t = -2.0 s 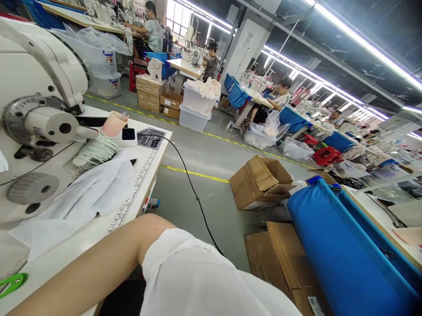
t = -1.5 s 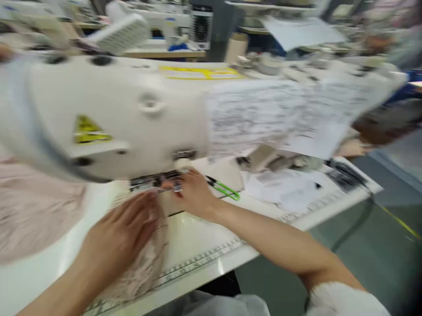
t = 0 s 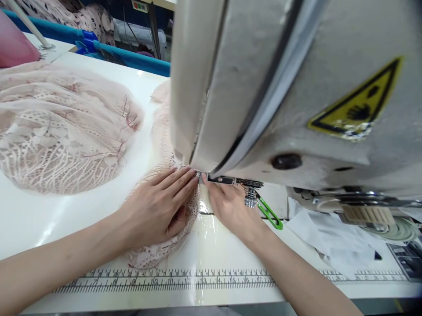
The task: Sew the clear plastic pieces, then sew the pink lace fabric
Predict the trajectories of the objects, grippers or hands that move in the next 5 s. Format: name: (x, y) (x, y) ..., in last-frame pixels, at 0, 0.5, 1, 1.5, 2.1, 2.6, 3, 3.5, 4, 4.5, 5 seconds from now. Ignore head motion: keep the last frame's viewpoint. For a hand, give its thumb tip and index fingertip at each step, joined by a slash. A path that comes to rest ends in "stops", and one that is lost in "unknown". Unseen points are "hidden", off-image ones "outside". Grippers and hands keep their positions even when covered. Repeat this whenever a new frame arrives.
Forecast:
pink lace fabric piece: (165, 219) (167, 220) (167, 216) (176, 193) (174, 198) (170, 191) (168, 186) (172, 184) (173, 184) (166, 179) (165, 176)
left hand: (187, 207)/(198, 180) (188, 207)/(200, 181) (187, 206)/(200, 180) (183, 253)/(184, 234) (170, 250)/(169, 230) (178, 215)/(180, 219) (180, 225)/(190, 208) (187, 222)/(192, 204) (186, 213)/(195, 200) (181, 206)/(181, 202) (177, 199)/(182, 195)
right hand: (214, 190)/(202, 180) (217, 190)/(205, 175) (217, 190)/(203, 172) (210, 204)/(199, 208) (205, 217)/(199, 221) (197, 213)/(191, 211) (201, 209)/(193, 211) (200, 210)/(193, 207) (203, 204)/(197, 201) (195, 204)/(188, 206) (198, 199)/(191, 200)

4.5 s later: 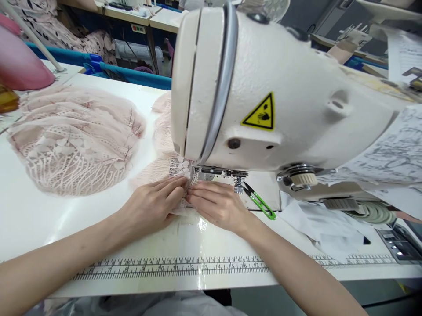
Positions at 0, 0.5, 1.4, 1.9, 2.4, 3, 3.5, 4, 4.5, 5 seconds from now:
pink lace fabric piece: (168, 177) (168, 175) (172, 174) (174, 173) (171, 170) stops
left hand: (183, 200)/(182, 197) (178, 194)/(182, 192) (184, 199)/(196, 181) (184, 196)/(197, 185) (181, 192)/(188, 186) (178, 192)/(192, 181) (180, 191)/(191, 179) (185, 193)/(193, 176) (188, 193)/(196, 177) (187, 192)/(196, 185)
right hand: (194, 198)/(188, 201) (197, 194)/(190, 196) (207, 185)/(199, 184) (208, 184)/(198, 182) (201, 187)/(191, 187) (200, 190)/(190, 197) (199, 190)/(191, 194) (206, 186)/(197, 190) (208, 184)/(202, 183) (208, 184)/(202, 183)

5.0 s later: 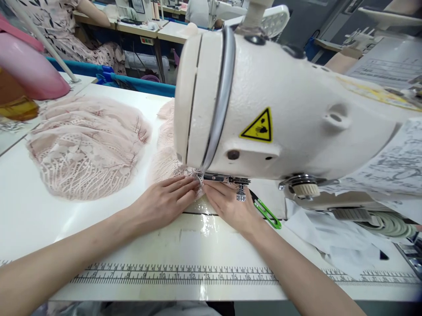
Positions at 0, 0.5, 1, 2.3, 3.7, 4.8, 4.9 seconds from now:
pink lace fabric piece: (175, 172) (176, 170) (174, 170) (170, 166) stops
left hand: (189, 198)/(199, 190) (182, 190)/(190, 188) (186, 192)/(191, 188) (185, 193)/(200, 184) (187, 196)/(200, 184) (185, 194)/(195, 182) (185, 195)/(195, 182)
right hand: (211, 190)/(205, 189) (206, 192)/(200, 194) (199, 198)/(194, 202) (198, 199)/(192, 202) (209, 189)/(203, 187) (201, 193)/(199, 184) (200, 194)/(198, 185)

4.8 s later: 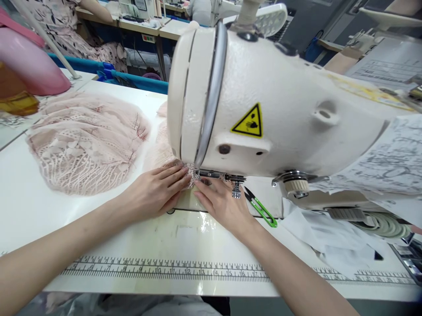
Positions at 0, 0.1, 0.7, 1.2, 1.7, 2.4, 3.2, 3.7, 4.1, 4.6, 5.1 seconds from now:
pink lace fabric piece: (167, 160) (167, 160) (167, 158) (171, 160) (165, 150) (169, 159) stops
pink lace fabric piece: (87, 146) (87, 146) (87, 146) (87, 146) (87, 146) (75, 149) (175, 248) (182, 207) (181, 200) (180, 198) (182, 197)
left hand: (181, 190)/(192, 179) (182, 191)/(192, 179) (186, 191)/(192, 179) (185, 187)/(190, 174) (184, 173)/(188, 165) (102, 181)/(107, 182) (179, 222)/(183, 201) (189, 203)/(201, 184) (190, 197)/(199, 180) (190, 197)/(200, 181) (184, 220)/(192, 194)
right hand: (198, 190)/(196, 181) (197, 191)/(195, 183) (197, 191)/(195, 182) (199, 189)/(196, 177) (201, 188)/(200, 182) (200, 189)/(200, 186) (207, 196)/(195, 207) (215, 188)/(201, 192) (207, 191)/(198, 186) (212, 189)/(199, 188) (213, 191)/(200, 188)

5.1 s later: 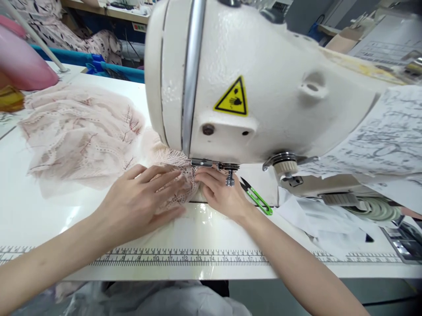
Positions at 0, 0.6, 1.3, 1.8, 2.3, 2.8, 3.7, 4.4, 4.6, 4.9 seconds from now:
pink lace fabric piece: (177, 188) (176, 184) (173, 185) (169, 180) (171, 178) (171, 174) (170, 172) (168, 166) stops
left hand: (179, 210)/(187, 185) (177, 194)/(176, 190) (183, 192)/(196, 177) (175, 187)/(194, 176) (171, 185)/(192, 171) (179, 186)/(191, 170) (174, 185)/(190, 177) (176, 185)/(188, 172) stops
right hand: (209, 182)/(196, 180) (200, 190)/(195, 196) (196, 188)/(193, 195) (190, 187)/(186, 193) (192, 185)/(185, 189) (199, 180)/(192, 183) (195, 182)/(186, 183) (195, 183)/(186, 185) (195, 183)/(187, 184) (197, 182)/(190, 184)

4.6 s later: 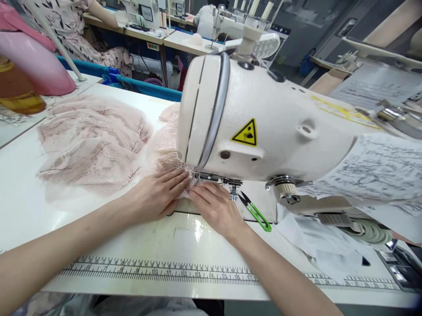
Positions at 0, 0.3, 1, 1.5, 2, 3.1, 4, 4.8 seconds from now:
pink lace fabric piece: (174, 176) (174, 174) (172, 175) (173, 177) (176, 175) (178, 185) (175, 183) (172, 183)
left hand: (180, 196)/(190, 182) (180, 197)/(190, 181) (184, 197)/(192, 182) (181, 193)/(193, 189) (178, 190)/(186, 183) (178, 204)/(169, 212) (178, 210)/(194, 185) (178, 205)/(196, 185)
right hand: (198, 194)/(190, 195) (200, 193)/(192, 195) (203, 190)/(197, 187) (203, 190)/(196, 189) (201, 192)/(193, 196) (189, 213)/(189, 208) (187, 210)/(184, 214) (185, 211)/(183, 214)

